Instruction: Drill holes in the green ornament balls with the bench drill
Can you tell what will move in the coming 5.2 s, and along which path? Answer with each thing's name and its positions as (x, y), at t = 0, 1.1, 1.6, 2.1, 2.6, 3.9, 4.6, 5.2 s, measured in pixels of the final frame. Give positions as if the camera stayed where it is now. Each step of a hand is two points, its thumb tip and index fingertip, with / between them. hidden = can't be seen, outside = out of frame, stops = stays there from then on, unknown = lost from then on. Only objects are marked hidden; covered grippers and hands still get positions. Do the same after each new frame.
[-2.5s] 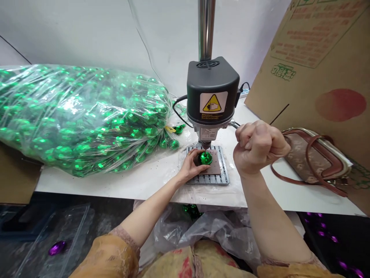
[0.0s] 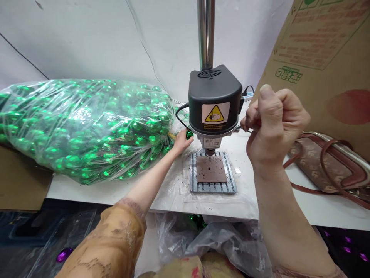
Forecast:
green ornament ball: hidden (212, 167) (216, 169) (213, 170) (213, 167) (206, 177) hidden hidden
right hand: (265, 87)/(263, 118) (268, 85)/(265, 119) (270, 87)/(267, 120) (266, 118)/(264, 146) (259, 135)/(263, 158) (264, 81)/(268, 118) (265, 85)/(267, 119) (267, 89)/(263, 120)

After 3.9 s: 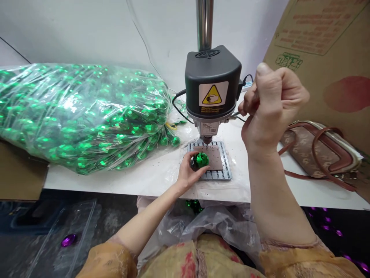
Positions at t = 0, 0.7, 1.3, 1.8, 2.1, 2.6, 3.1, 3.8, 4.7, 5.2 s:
green ornament ball: hidden hidden hidden hidden hidden (175, 132) (197, 146) (204, 150) (207, 154) (207, 155)
left hand: (208, 167)/(198, 155) (192, 243)/(196, 226) (177, 150)/(176, 145) (181, 132)/(187, 130) unknown
right hand: (264, 56)/(265, 99) (264, 62)/(264, 101) (265, 66)/(259, 103) (264, 68)/(257, 103) (262, 69)/(257, 103) (266, 68)/(257, 103) (266, 64)/(260, 102) (273, 62)/(259, 98) (266, 103)/(257, 133) (259, 117)/(260, 143)

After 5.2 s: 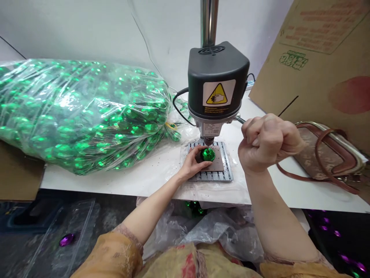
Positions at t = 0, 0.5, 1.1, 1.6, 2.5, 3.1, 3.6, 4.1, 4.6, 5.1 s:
green ornament ball: (208, 155) (208, 155) (204, 157) (194, 211) hidden hidden hidden hidden hidden hidden
green ornament ball: (176, 136) (176, 136) (176, 136) (176, 136) (183, 130) (192, 147) (203, 152) (209, 154) stops
left hand: (214, 162)/(207, 148) (214, 162)/(207, 148) (211, 163)/(202, 151) (199, 216)/(200, 205) (186, 132)/(187, 128) (192, 143)/(189, 142) (206, 153)/(201, 145) (213, 159)/(207, 147) stops
right hand: (267, 119)/(266, 146) (260, 130)/(262, 153) (274, 57)/(271, 101) (276, 64)/(270, 103) (276, 67)/(265, 105) (283, 62)/(270, 105) (288, 64)/(267, 104) (281, 68)/(266, 105) (273, 110)/(262, 140) (263, 124)/(261, 149)

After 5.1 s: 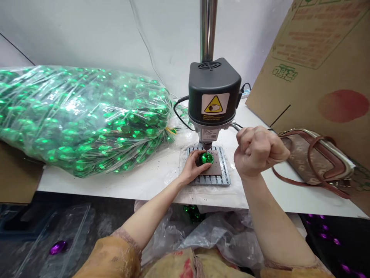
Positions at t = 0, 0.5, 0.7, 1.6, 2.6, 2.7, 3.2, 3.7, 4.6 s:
green ornament ball: (207, 158) (207, 158) (207, 158) (194, 222) hidden hidden hidden hidden hidden
green ornament ball: hidden hidden hidden hidden hidden (185, 134) (190, 148) (201, 154) (207, 158)
left hand: (211, 163)/(206, 152) (211, 163)/(206, 152) (212, 163)/(206, 152) (205, 231)/(202, 211) unknown
right hand: (255, 131)/(255, 153) (252, 137)/(254, 158) (248, 142)/(252, 160) (259, 79)/(261, 109) (260, 82)/(259, 110) (259, 83)/(259, 110) (264, 81)/(260, 111) (262, 83)/(259, 112) (264, 88)/(258, 118)

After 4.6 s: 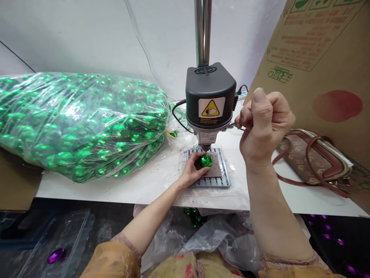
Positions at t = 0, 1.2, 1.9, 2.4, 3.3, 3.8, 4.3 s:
green ornament ball: (206, 161) (206, 161) (206, 160) (197, 227) hidden hidden hidden
green ornament ball: hidden hidden hidden hidden hidden (187, 152) (199, 158)
left hand: (211, 168)/(204, 154) (211, 167)/(204, 155) (213, 166)/(204, 155) (207, 242)/(205, 220) unknown
right hand: (258, 92)/(254, 121) (248, 137)/(252, 157) (253, 102)/(252, 132) (255, 85)/(256, 114) (257, 88)/(253, 115) (258, 87)/(254, 116) (259, 86)/(256, 117)

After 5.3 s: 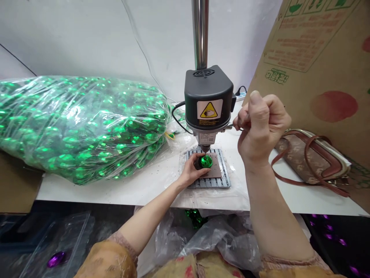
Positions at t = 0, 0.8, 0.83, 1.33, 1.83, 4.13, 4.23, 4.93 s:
green ornament ball: hidden hidden hidden hidden hidden (187, 142) (185, 144) (181, 163)
left hand: (211, 168)/(205, 156) (212, 169)/(204, 156) (212, 169)/(204, 156) (212, 168)/(204, 155) (210, 167)/(203, 156) (192, 144)/(188, 137) (190, 150)/(185, 142) (187, 169)/(182, 159)
right hand: (254, 93)/(252, 123) (252, 132)/(251, 154) (251, 133)/(251, 155) (248, 139)/(250, 159) (253, 91)/(252, 123) (249, 98)/(253, 124) (250, 98)/(252, 123) (250, 100)/(255, 125)

